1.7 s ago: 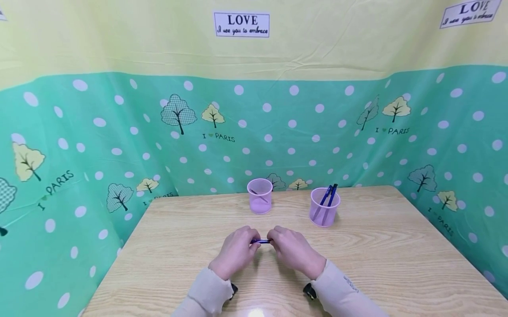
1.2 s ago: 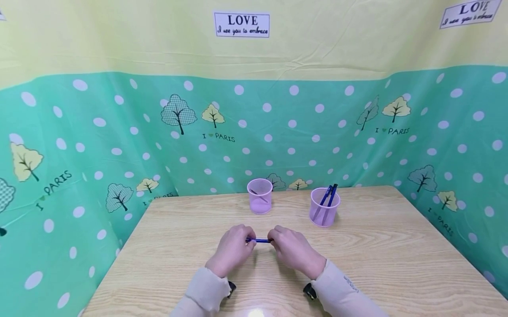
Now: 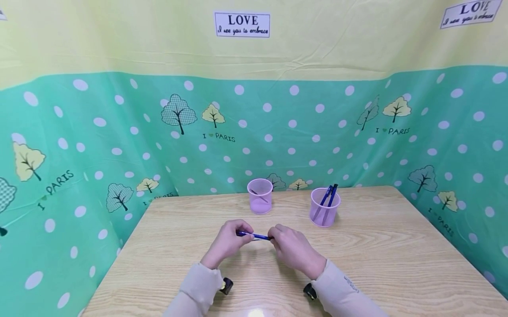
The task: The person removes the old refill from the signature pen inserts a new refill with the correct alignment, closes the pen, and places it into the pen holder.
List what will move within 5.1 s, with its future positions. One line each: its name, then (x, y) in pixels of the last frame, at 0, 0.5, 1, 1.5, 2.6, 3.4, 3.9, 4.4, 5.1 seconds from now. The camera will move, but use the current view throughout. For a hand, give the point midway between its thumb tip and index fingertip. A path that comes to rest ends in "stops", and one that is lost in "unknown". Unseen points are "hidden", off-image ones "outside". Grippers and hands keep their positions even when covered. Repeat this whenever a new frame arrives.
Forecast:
blue pen with black grip: (260, 237) (258, 232) (259, 231) (259, 230) stops
left hand: (250, 237) (248, 231) (249, 227) (250, 224) (248, 222) stops
right hand: (267, 242) (267, 241) (268, 240) (267, 240) (278, 235) (299, 225) (307, 222) (314, 220) (324, 211)

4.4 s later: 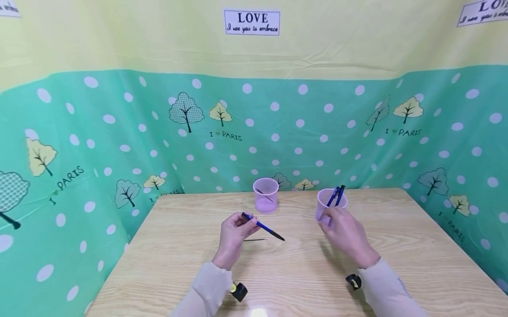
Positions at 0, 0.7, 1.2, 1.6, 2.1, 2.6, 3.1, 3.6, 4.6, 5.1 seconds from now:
right hand: (320, 221) (331, 213) (339, 206) (341, 205) (338, 207) stops

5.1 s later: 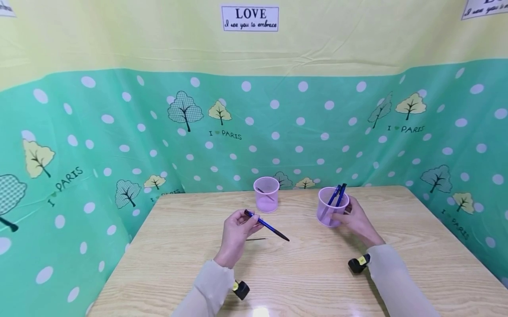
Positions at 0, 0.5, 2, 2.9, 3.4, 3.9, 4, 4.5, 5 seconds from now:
blue pen with black grip: (268, 225) (270, 216) (290, 202) (302, 194) (306, 191) (312, 193) (313, 194) (318, 196) (322, 199)
left hand: (254, 217) (255, 206) (273, 192) (284, 185) (289, 185) (296, 186) (296, 186) (301, 189) (306, 190)

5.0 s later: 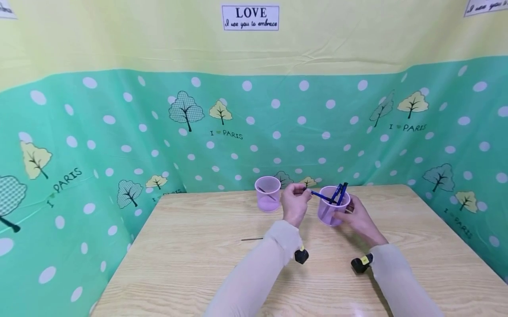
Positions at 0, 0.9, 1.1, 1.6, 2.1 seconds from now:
blue pen with black grip: (324, 198) (333, 205) (334, 207) stops
left hand: (308, 190) (321, 192) (324, 194) (327, 196) (326, 200)

